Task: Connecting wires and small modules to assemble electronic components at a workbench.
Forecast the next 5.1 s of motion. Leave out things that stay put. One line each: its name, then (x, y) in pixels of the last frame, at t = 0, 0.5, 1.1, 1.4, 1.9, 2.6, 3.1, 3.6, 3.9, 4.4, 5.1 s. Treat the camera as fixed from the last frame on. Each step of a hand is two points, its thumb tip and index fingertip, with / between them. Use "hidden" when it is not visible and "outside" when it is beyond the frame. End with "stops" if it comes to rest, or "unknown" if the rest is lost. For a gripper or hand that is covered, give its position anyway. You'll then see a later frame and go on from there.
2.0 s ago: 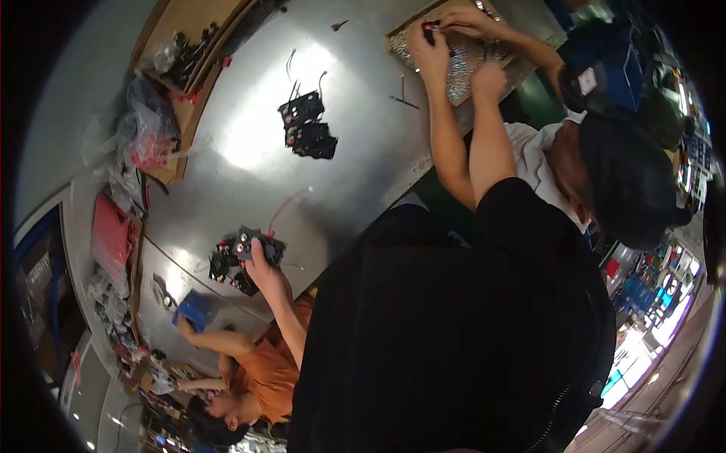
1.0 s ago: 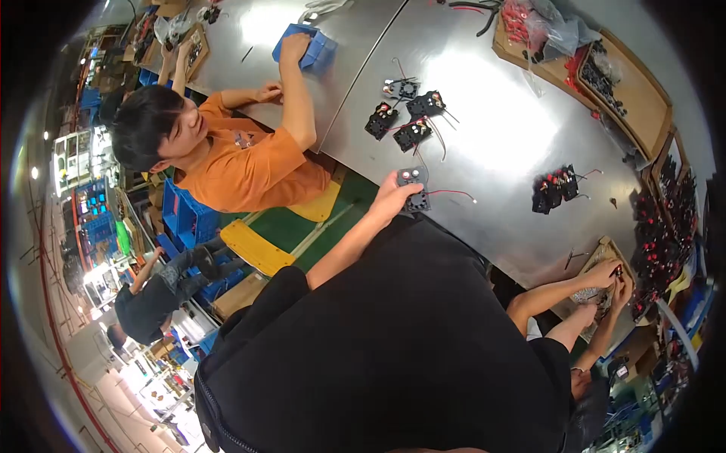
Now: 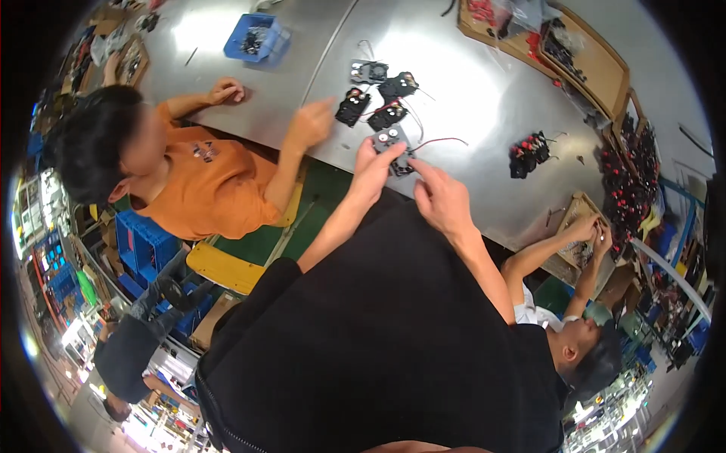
black fan module with red lead: (394, 151) (383, 152) (416, 158) (440, 161) (454, 165) (458, 172) (457, 164) (456, 156) (455, 152) hidden hidden
bunch of black fan modules: hidden hidden (608, 173) (608, 173) (608, 173) (606, 179) (597, 172) (561, 133) (528, 104) (460, 60) (427, 41)
left hand: (404, 142)/(397, 136) (390, 145)/(384, 137) (416, 135)/(423, 134) (445, 125)/(449, 145) (467, 136)/(461, 152) (467, 151)/(459, 160) (523, 171)/(541, 154) (508, 193)/(529, 167) (459, 150)/(458, 108) (420, 133)/(417, 100) (434, 161)/(441, 123)
right hand: (424, 180)/(417, 161) (419, 185)/(415, 167) (617, 123)/(630, 138) (621, 166)/(611, 161) (667, 155)/(664, 160) (609, 158)/(620, 172) (594, 146)/(606, 159) unknown

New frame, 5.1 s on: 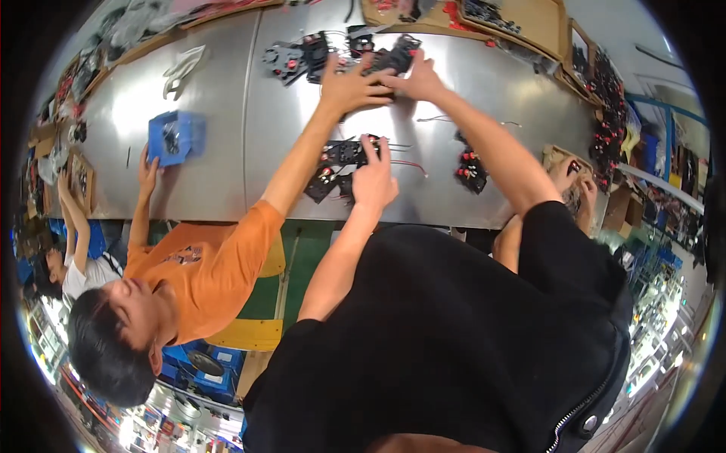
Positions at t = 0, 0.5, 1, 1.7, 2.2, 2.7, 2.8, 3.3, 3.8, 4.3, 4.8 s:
black fan module with red lead: hidden (381, 189) (424, 171) (434, 165) (406, 166) (382, 182) (376, 187) (387, 195) (354, 211) (343, 234) (316, 257)
bunch of black fan modules: (340, 57) (158, 79) stops
handful of black fan modules: hidden hidden hidden (607, 146) (599, 136) (587, 112) (584, 106) (568, 103) (539, 93) (447, 50) (282, 58)
black fan module with red knob: hidden hidden hidden hidden hidden (559, 117) (546, 122) (546, 122) (509, 116) (405, 80) (365, 74)
left hand: (392, 176)/(386, 136) (387, 182)/(381, 152) (433, 167)/(430, 151) (444, 164)/(440, 142) (420, 164)/(410, 160) (397, 180)/(386, 176) (393, 183)/(382, 180) (401, 190)/(392, 186) (368, 202)/(360, 200) (354, 223)/(347, 220) (323, 243)/(317, 241)
right hand: (387, 70)/(417, 46) (446, 99)/(466, 83) (513, 111)/(522, 100) (606, 128)/(625, 146) (593, 122)/(606, 140) (567, 95)/(582, 114) (567, 92)/(587, 104) (551, 95)/(563, 93) (531, 80)/(539, 83) (439, 36)/(448, 38) (278, 46)/(302, 27)

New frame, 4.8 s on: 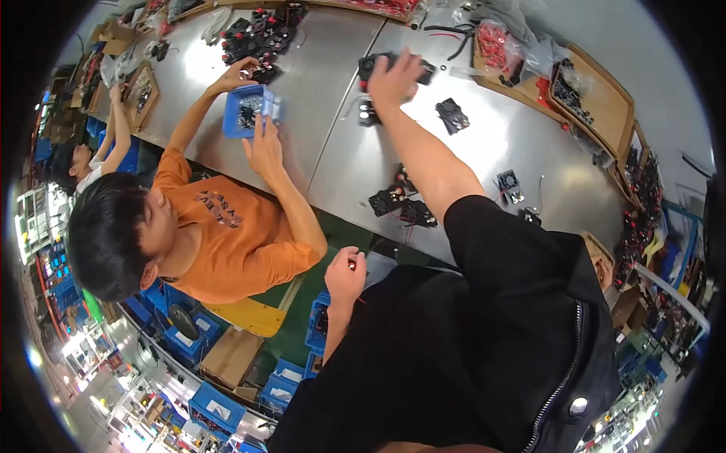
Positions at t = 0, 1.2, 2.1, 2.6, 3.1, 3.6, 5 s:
black fan module with red lead: (352, 264) (356, 269) (379, 252) (389, 247) (394, 239) (366, 273) (364, 264)
handful of black fan modules: (392, 71) (420, 71) (420, 71) (420, 71) (420, 71) (412, 66) (399, 63)
black fan module with red knob: (451, 116) (422, 106) (493, 198) (488, 208) stops
left hand: (363, 254)/(358, 250) (364, 261)/(359, 258) (382, 218)/(392, 226) (403, 219)/(408, 225) (405, 211)/(412, 219) (364, 245)/(374, 247) (359, 237)/(372, 239)
right hand: (386, 60)/(411, 52) (420, 115)/(436, 96) (492, 195)/(494, 197) (500, 231)/(504, 225) (471, 217)/(470, 216) (412, 79)/(446, 55) (451, 101)/(451, 101)

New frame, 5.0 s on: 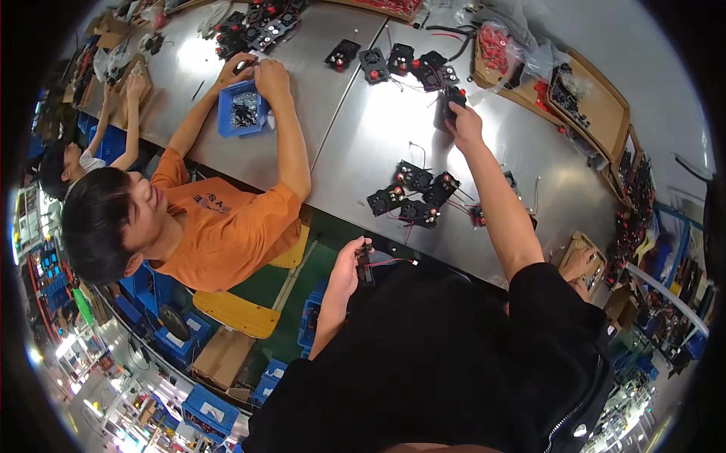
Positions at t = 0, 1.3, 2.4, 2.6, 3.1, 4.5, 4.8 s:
black fan module with red lead: (364, 264) (488, 289) (479, 248) (486, 256) (484, 274) hidden (500, 264)
black fan module with red knob: (451, 106) (507, 269) (494, 220) (498, 227) (498, 244) (512, 247) (512, 240)
left hand: (360, 236)/(371, 238) (508, 286)/(520, 254) (496, 239)/(493, 220) (500, 253)/(497, 224) (506, 269)/(501, 233) (517, 264)/(523, 235) (518, 252)/(517, 225)
right hand: (453, 102)/(453, 102) (515, 296)/(520, 284) (540, 247)/(540, 248) (541, 245)/(539, 246) (531, 254)/(531, 251) (522, 264)/(524, 258) (570, 278)/(567, 276)

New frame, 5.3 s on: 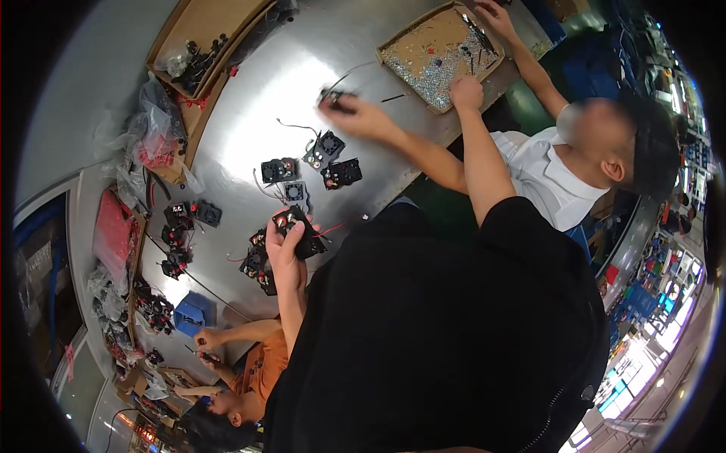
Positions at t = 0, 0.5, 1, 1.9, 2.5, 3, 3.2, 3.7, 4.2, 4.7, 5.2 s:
black fan module with red lead: (311, 245) (310, 257) (320, 269) (324, 278) (327, 285) (307, 274) (316, 266) (312, 275) (293, 274) (294, 280) (302, 296)
black fan module with red knob: (293, 224) (291, 238) (300, 250) (305, 280) (304, 266) (288, 258) (293, 248) (289, 256) (275, 257) (280, 253) (298, 270)
left hand: (300, 223)/(291, 208) (299, 234)/(291, 220) (313, 248)/(295, 232) (318, 282)/(293, 265) (319, 266)/(306, 252) (296, 251)/(290, 241) (301, 243)/(295, 234) (299, 252)/(293, 244) (281, 252)/(276, 247) (287, 250)/(280, 239) (313, 261)/(303, 245)
right hand: (455, 74)/(455, 78) (454, 73)/(451, 77) (403, 103)/(404, 96) (319, 276)/(315, 264) (344, 210)/(341, 204) (451, 76)/(454, 74) (445, 71)/(446, 70) (444, 70)/(445, 68) (434, 67)/(431, 66) (419, 96)/(417, 94) (322, 280)/(316, 270)

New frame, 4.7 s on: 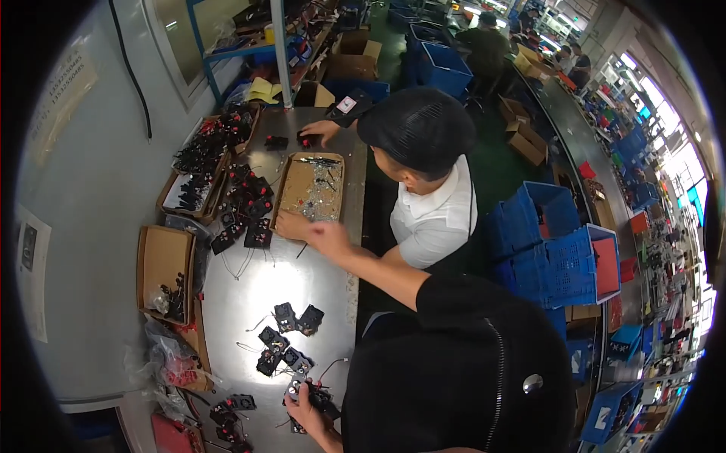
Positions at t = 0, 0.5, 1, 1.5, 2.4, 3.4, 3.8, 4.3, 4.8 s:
black fan module with red knob: (302, 393) (311, 390) (322, 409) (320, 409) (305, 423) (314, 427) (315, 432) (320, 441) (328, 416)
left hand: (304, 386)/(297, 384) (320, 379)/(309, 374) (332, 397)/(319, 393) (331, 398)/(317, 396) (312, 413)/(291, 420) (318, 416)/(296, 430) (320, 422)/(298, 437) (322, 433)/(303, 444) (326, 407)/(319, 407)
right hand: (310, 235)/(309, 235) (328, 384)/(322, 381) (331, 400)/(328, 397) (333, 400)/(328, 397) (311, 412)/(309, 409) (324, 411)/(314, 411) (327, 419)/(313, 419) (332, 429)/(327, 426) (317, 254)/(318, 256)

